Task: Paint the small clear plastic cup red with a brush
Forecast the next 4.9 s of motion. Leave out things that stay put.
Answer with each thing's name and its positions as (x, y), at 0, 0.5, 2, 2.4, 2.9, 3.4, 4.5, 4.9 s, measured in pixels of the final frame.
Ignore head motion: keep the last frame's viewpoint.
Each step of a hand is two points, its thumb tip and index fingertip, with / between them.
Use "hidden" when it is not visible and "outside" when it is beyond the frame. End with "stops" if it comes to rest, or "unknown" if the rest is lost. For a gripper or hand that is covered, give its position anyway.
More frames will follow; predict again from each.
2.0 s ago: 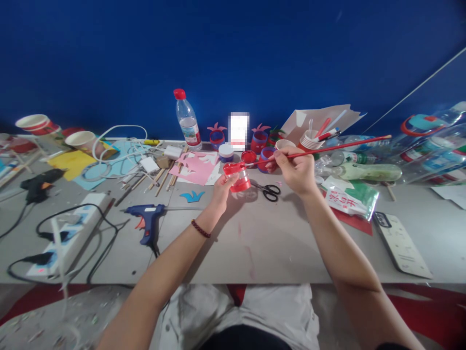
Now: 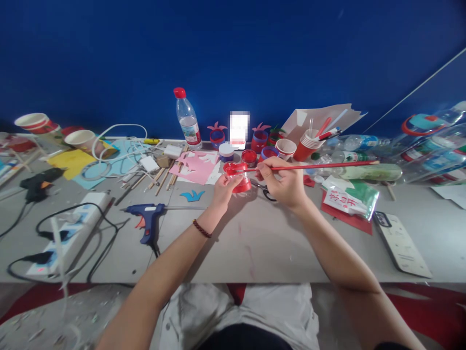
long red paintbrush: (303, 167) (310, 159) (307, 157) (315, 159) (296, 176) (299, 168) (308, 154) (305, 152)
right hand: (261, 164)/(260, 176) (265, 159)/(263, 170) (267, 158)/(266, 169) (270, 157)/(267, 167) (253, 172)/(249, 179) (260, 166)/(259, 177) (268, 155)/(266, 165) (268, 153)/(268, 164)

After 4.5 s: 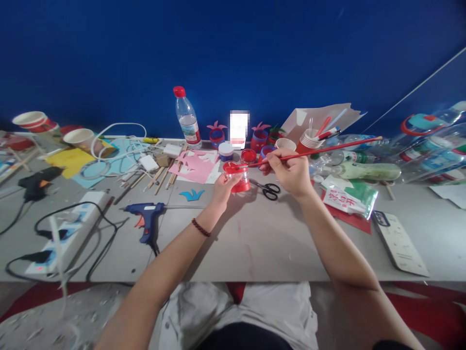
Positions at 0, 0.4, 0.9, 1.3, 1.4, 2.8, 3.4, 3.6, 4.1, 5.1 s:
long red paintbrush: (307, 154) (305, 151) (323, 145) (296, 167) (291, 171) (294, 170) (295, 172) (303, 166) (318, 159) (277, 175)
left hand: (243, 172)/(240, 173) (242, 171)/(240, 171) (242, 172)/(238, 172) (245, 178)/(233, 180) (246, 178)/(234, 179) (244, 175)/(233, 178) (241, 172)/(237, 174) (241, 171)/(237, 172) (238, 169)/(236, 173) (234, 170)/(245, 162)
right hand: (267, 154)/(266, 165) (268, 152)/(267, 164) (276, 146)/(277, 159) (257, 165)/(254, 172) (253, 169)/(250, 175) (255, 168)/(252, 174) (257, 168)/(253, 176) (260, 165)/(258, 175) (272, 155)/(267, 159) (247, 172)/(257, 161)

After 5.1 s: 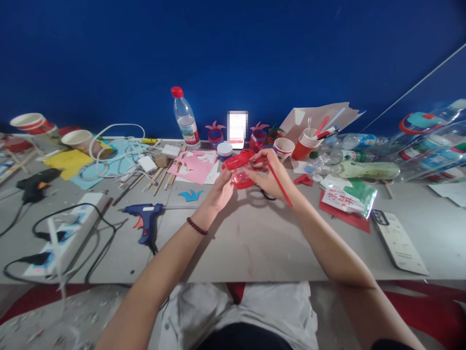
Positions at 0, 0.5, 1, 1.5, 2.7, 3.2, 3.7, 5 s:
long red paintbrush: (275, 175) (275, 172) (309, 152) (303, 158) (320, 153) (296, 163) (309, 157) (315, 154)
left hand: (232, 170)/(243, 162) (240, 172)/(243, 172) (243, 174)/(240, 178) (243, 175)/(237, 181) (241, 173)/(238, 177) (243, 174)/(239, 177) (240, 171)/(237, 176) (240, 171)/(236, 177)
right hand: (245, 173)/(255, 161) (253, 160)/(256, 160) (277, 147)/(264, 154) (265, 163)/(261, 166) (273, 159)/(270, 163) (260, 167)/(256, 171) (270, 161)/(265, 166) (273, 162)/(269, 165)

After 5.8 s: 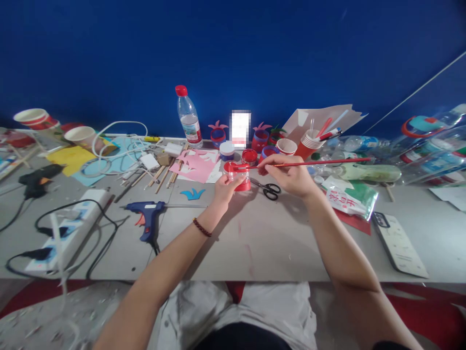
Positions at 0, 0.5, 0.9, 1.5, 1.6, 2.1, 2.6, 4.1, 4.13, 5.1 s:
long red paintbrush: (300, 164) (320, 156) (292, 166) (274, 177) (271, 173) (264, 173) (303, 163) (313, 151) (313, 151) (325, 162)
left hand: (246, 175)/(237, 179) (240, 170)/(239, 173) (240, 169)/(243, 169) (240, 170)/(248, 165) (240, 170)/(246, 165) (243, 174)/(250, 173) (245, 176)/(239, 171) (241, 173)/(242, 173) stops
right hand: (264, 166)/(259, 171) (275, 158)/(273, 163) (271, 153)/(261, 152) (246, 174)/(256, 162) (246, 174)/(256, 161) (242, 176)/(251, 161) (282, 146)/(267, 145) (270, 157)/(273, 158) (270, 157)/(274, 158) (274, 163)/(273, 165)

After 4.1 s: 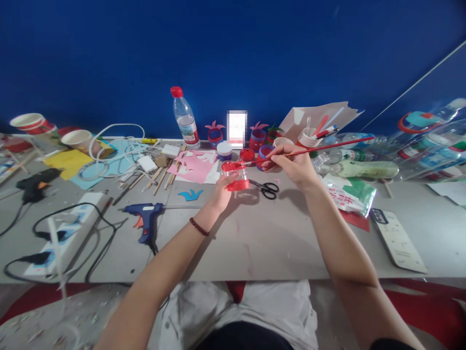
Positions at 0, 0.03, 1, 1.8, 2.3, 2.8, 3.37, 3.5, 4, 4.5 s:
long red paintbrush: (309, 150) (309, 150) (320, 160) (329, 160) (319, 172) (324, 169) (301, 188) (310, 181) (310, 165) (321, 160)
right hand: (266, 156)/(270, 157) (266, 156)/(270, 157) (270, 162)/(269, 165) (275, 162)/(273, 163) (267, 170)/(262, 172) (273, 166)/(268, 168) (259, 175)/(254, 179) (259, 176)/(255, 179) (264, 167)/(262, 168) (274, 161)/(270, 162)

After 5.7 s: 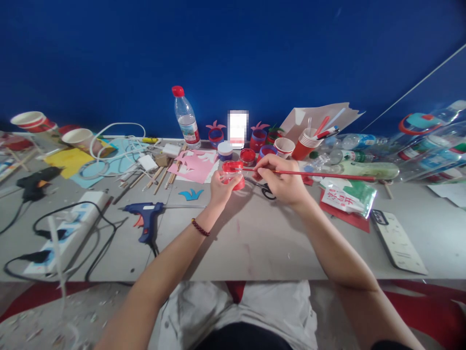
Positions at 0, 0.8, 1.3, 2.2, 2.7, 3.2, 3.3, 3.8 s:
long red paintbrush: (304, 173) (299, 168) (282, 180) (262, 181) (307, 152) (306, 155) (303, 157) (312, 150)
left hand: (241, 175)/(227, 176) (234, 170)/(241, 166) (235, 174)/(245, 163) (241, 174)/(247, 172) (238, 171)/(241, 173) (240, 172)/(243, 174) (240, 172)/(243, 173) (235, 169)/(238, 172)
right hand: (262, 171)/(257, 173) (266, 152)/(261, 154) (246, 172)/(252, 161) (242, 172)/(251, 168) (276, 143)/(261, 147) (259, 160)/(256, 162) (258, 162)/(254, 164) (264, 156)/(261, 163)

